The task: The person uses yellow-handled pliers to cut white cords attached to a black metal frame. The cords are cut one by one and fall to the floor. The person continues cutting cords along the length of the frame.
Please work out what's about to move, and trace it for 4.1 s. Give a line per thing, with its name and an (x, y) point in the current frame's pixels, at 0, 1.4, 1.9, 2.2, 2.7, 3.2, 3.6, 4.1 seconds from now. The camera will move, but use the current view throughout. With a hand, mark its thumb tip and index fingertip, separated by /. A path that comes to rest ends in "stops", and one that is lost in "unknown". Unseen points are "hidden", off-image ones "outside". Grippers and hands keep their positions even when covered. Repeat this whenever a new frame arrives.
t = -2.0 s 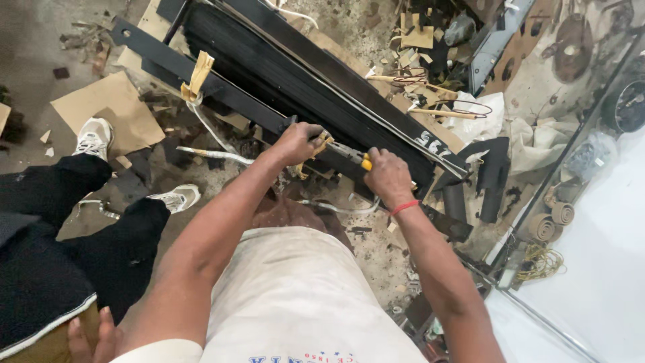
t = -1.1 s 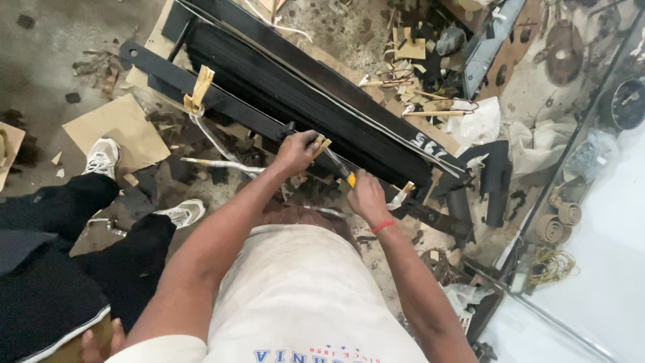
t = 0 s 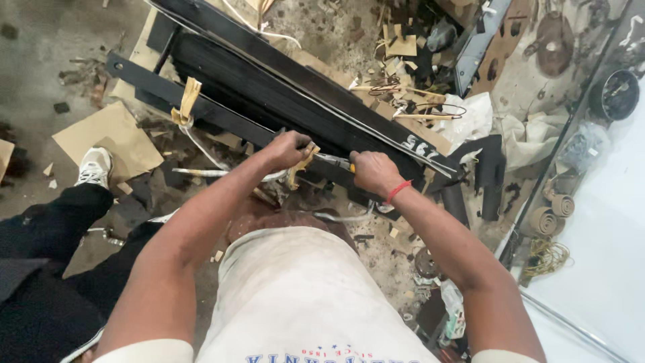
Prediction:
yellow-handled pliers: (350, 166) (327, 197) (329, 197) (334, 194) (371, 205) (355, 198) (348, 184) (357, 180)
thick paper-wrapped white lead: (304, 160) (338, 175) (338, 175) (338, 175) (338, 175) (330, 161) (324, 156) (325, 152)
left hand: (310, 150)/(311, 144) (327, 182)/(315, 178) (329, 182)/(326, 192) (335, 185)/(333, 198) (366, 202)/(365, 192) (333, 157)/(330, 148) (332, 153)/(326, 146) (331, 148)/(326, 136)
right hand: (362, 175)/(358, 164) (326, 207)/(309, 208) (333, 195)/(330, 206) (337, 195)/(331, 203) (363, 218)/(352, 208) (341, 223)/(337, 215) (352, 207)/(358, 189) (364, 200)/(365, 184)

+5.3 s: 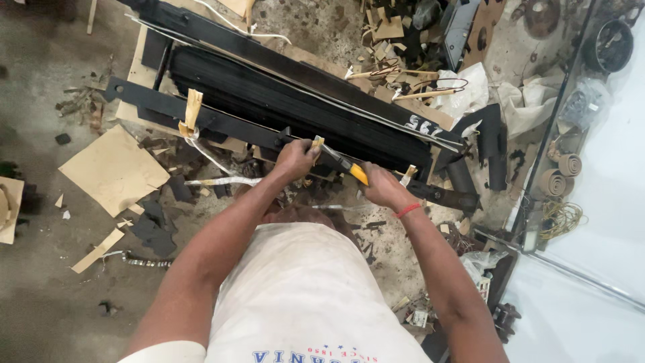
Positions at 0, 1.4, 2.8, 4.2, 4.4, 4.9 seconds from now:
yellow-handled pliers: (355, 169) (346, 179) (385, 253) (386, 231) (391, 233) (396, 227)
thick paper-wrapped white lead: (314, 148) (311, 152) (336, 176) stops
thin paper-wrapped white lead: (407, 175) (407, 175) (394, 195) (383, 187) (384, 194) (384, 194)
white cloth tape strip: (404, 182) (404, 182) (400, 202) (397, 206) stops
left hand: (319, 149)/(314, 147) (317, 148)/(315, 150) (387, 201)/(383, 186) (363, 175)/(360, 170) (353, 173)/(350, 169) (363, 179)/(357, 168)
right hand: (363, 186)/(365, 173) (354, 195)/(350, 180) (378, 272)/(377, 266) (386, 252)/(385, 244) (390, 253)/(386, 243) (394, 249)/(391, 242)

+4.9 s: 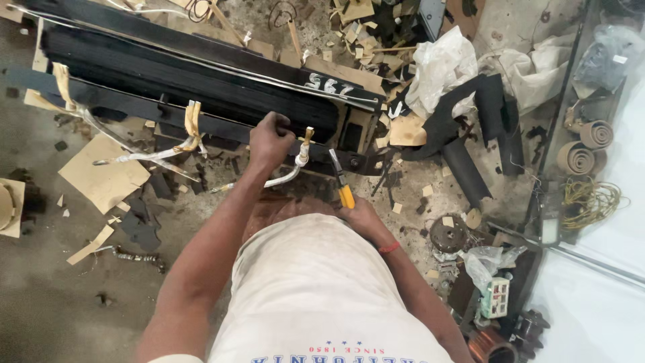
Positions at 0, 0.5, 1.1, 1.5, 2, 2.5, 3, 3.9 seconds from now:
yellow-handled pliers: (344, 189) (342, 181) (361, 205) (352, 180) (379, 205) (375, 203) (381, 203) (350, 161)
thin paper-wrapped white lead: (304, 146) (315, 143) (334, 147) (326, 142) (326, 142) (326, 142) (326, 142) (333, 127)
white cloth tape strip: (302, 155) (309, 152) (324, 163) (299, 123) (338, 129) (336, 149) (365, 175) hidden
left hand: (292, 136)/(286, 124) (304, 151)/(299, 141) (306, 145)/(301, 135) (315, 120)/(313, 123) (339, 123)/(345, 117) (339, 131)/(332, 133) (359, 168)/(369, 172) (334, 118)/(342, 117)
right hand: (340, 212)/(341, 206) (338, 204)/(342, 187) (353, 221)/(359, 194) (354, 206)/(356, 189) (370, 229)/(369, 215) (365, 226)/(366, 212) (370, 224)/(373, 209) (343, 181)/(344, 172)

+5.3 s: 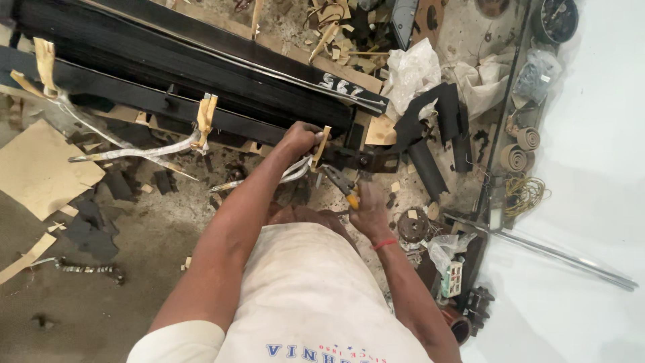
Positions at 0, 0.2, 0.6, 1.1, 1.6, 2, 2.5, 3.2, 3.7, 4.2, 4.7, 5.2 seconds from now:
yellow-handled pliers: (350, 197) (348, 199) (354, 214) (351, 193) (420, 131) (380, 128) (371, 129) (376, 127) (377, 124) (373, 113) (379, 128) (376, 117)
thin paper-wrapped white lead: (321, 146) (322, 146) (325, 150) (321, 159) (320, 152) (321, 142) (322, 145) (322, 139) (327, 136) (330, 134) (328, 132) (332, 139)
left hand: (322, 134)/(325, 136) (322, 134)/(326, 137) (328, 139)/(333, 140) (325, 150)/(319, 146) (323, 141)/(314, 135) (326, 136)/(316, 132) (328, 136)/(318, 132) (328, 140)/(318, 132) (331, 138)/(324, 133) (329, 141)/(325, 135) (331, 137)/(327, 132) (327, 145)/(329, 134)
right hand: (353, 204)/(356, 186) (350, 206)/(356, 187) (350, 230)/(348, 221) (348, 216)/(347, 205) (416, 143)/(416, 129) (386, 140)/(382, 128) (380, 140)/(378, 126) (383, 139)/(379, 124) (386, 131)/(380, 115) (389, 109)/(381, 104) (387, 134)/(378, 122) (386, 115)/(379, 106)

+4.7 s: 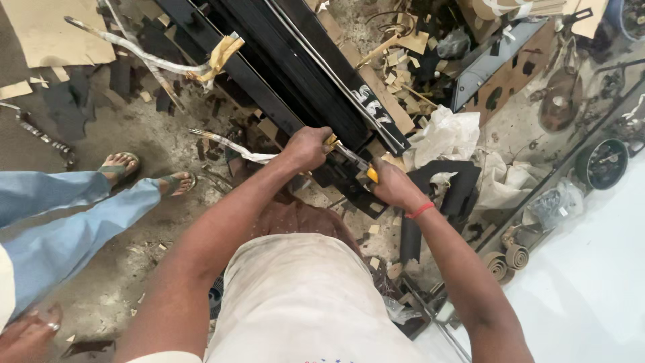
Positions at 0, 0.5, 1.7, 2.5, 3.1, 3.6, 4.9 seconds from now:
yellow-handled pliers: (370, 171) (374, 162) (406, 194) (343, 205) (345, 204) (346, 203) (277, 218)
thin paper-wrapped white lead: (329, 143) (326, 151) (330, 154) (350, 166) (345, 164) (344, 162) (355, 181)
left hand: (327, 149)/(326, 142) (318, 152)/(327, 144) (331, 155)/(329, 148) (334, 163)/(332, 155) (335, 171)/(330, 159) (335, 166)/(333, 162) (162, 206)/(162, 200)
right hand: (373, 182)/(372, 166) (384, 167)/(384, 156) (395, 208)/(399, 200) (333, 227)/(340, 210) (341, 221)/(350, 205) (345, 218)/(349, 206) (284, 237)/(290, 218)

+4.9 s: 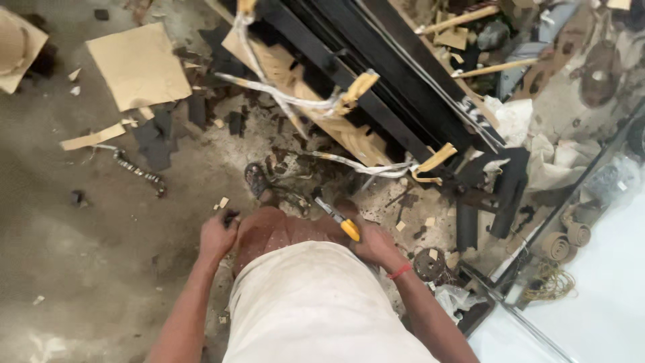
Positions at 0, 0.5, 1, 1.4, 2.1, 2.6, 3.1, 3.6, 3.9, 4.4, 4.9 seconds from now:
yellow-handled pliers: (345, 224) (271, 173) outside outside outside outside outside outside outside outside outside
left hand: (240, 217)/(238, 212) (195, 221)/(193, 217) outside outside outside outside outside outside unknown
right hand: (353, 241)/(356, 224) (268, 198)/(264, 177) (95, 14)/(106, 25) outside outside outside outside outside outside outside outside

